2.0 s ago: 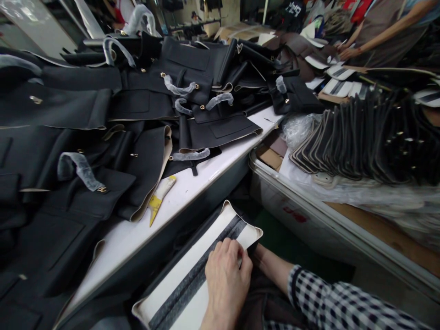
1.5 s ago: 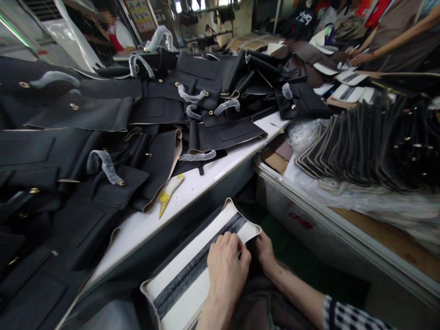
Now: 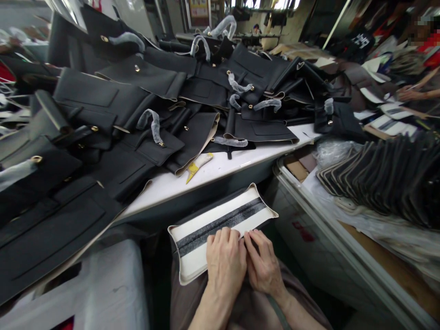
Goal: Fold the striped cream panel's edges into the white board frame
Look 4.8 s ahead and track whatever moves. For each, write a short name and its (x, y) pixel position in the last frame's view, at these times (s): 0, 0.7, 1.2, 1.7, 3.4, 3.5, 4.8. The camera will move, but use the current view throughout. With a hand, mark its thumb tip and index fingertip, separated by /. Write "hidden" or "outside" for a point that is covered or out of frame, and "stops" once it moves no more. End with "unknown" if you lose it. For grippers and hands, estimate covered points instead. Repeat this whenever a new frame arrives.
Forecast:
black bag with striped cream panel: (220, 225) (220, 229) (220, 226) (222, 225) (232, 215) (232, 214) (238, 220)
left hand: (238, 241)/(240, 245) (217, 260)/(221, 261) (214, 256)/(213, 251) (199, 269)/(197, 271) unknown
right hand: (251, 255)/(248, 235) (240, 265)/(234, 245) (233, 273)/(224, 252) (225, 278)/(215, 258) (226, 176)/(218, 172) (220, 173)/(213, 168) unknown

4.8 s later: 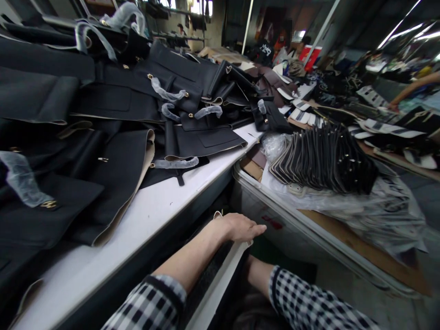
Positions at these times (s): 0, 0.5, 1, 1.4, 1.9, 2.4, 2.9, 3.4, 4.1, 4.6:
black bag with striped cream panel: (210, 280) (205, 280) (208, 277) (207, 271) (209, 266) (209, 268) (207, 267) (205, 271) (209, 280) (205, 275)
yellow scraper tool: hidden hidden (262, 226) (270, 252) (266, 255) (261, 256) (256, 261) (244, 263) (254, 290) (253, 233)
left hand: (268, 229)/(259, 233) (266, 229)/(252, 232) (266, 235)/(254, 239) (246, 249)/(252, 230) (245, 248)/(252, 226) (240, 245)/(252, 225) (239, 243)/(248, 230) (245, 240)/(249, 235) (243, 239)/(243, 233) (231, 226)/(230, 221)

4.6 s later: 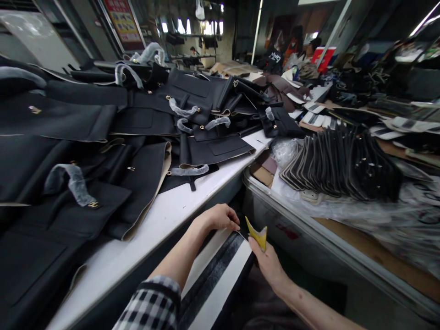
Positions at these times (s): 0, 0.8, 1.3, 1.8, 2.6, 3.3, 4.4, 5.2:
black bag with striped cream panel: (212, 275) (212, 267) (212, 262) (212, 268) (214, 266) (213, 265) (214, 268) (206, 279)
yellow scraper tool: (259, 238) hidden hidden (235, 212) (232, 210) (233, 210) (236, 215) (240, 230)
left hand: (237, 230)/(237, 226) (216, 221)/(223, 219) (217, 219)/(225, 221) (221, 221)/(225, 226) (224, 222)/(222, 214) (223, 222)/(215, 233) (222, 223)/(218, 230) (219, 213)/(224, 228)

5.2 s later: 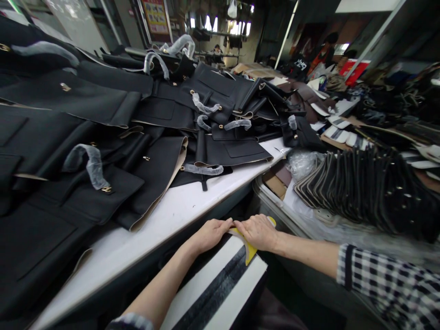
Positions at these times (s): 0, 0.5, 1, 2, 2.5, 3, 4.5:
black bag with striped cream panel: (213, 291) (213, 296) (211, 295) hidden hidden outside outside
yellow scraper tool: (252, 242) (259, 251) (262, 256) (142, 310) (116, 329) outside (149, 318)
left hand: (234, 220)/(235, 236) (243, 229)/(242, 234) (243, 232)/(243, 233) unknown
right hand: (236, 223)/(244, 232) (243, 235)/(249, 239) (248, 239)/(254, 245) (100, 329)/(138, 300) outside/(111, 328) outside outside/(145, 317)

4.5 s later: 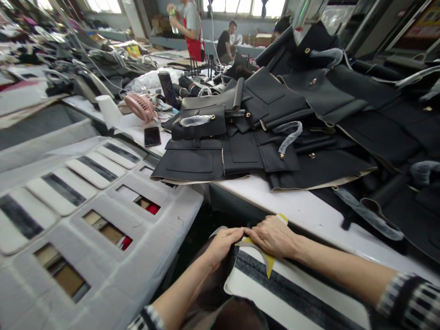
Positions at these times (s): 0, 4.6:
black bag with striped cream panel: (292, 293) (324, 309)
yellow scraper tool: (268, 247) (248, 316)
left hand: (242, 229)/(252, 233) (276, 253)/(271, 240)
right hand: (247, 232)/(259, 242) (244, 297)/(221, 324)

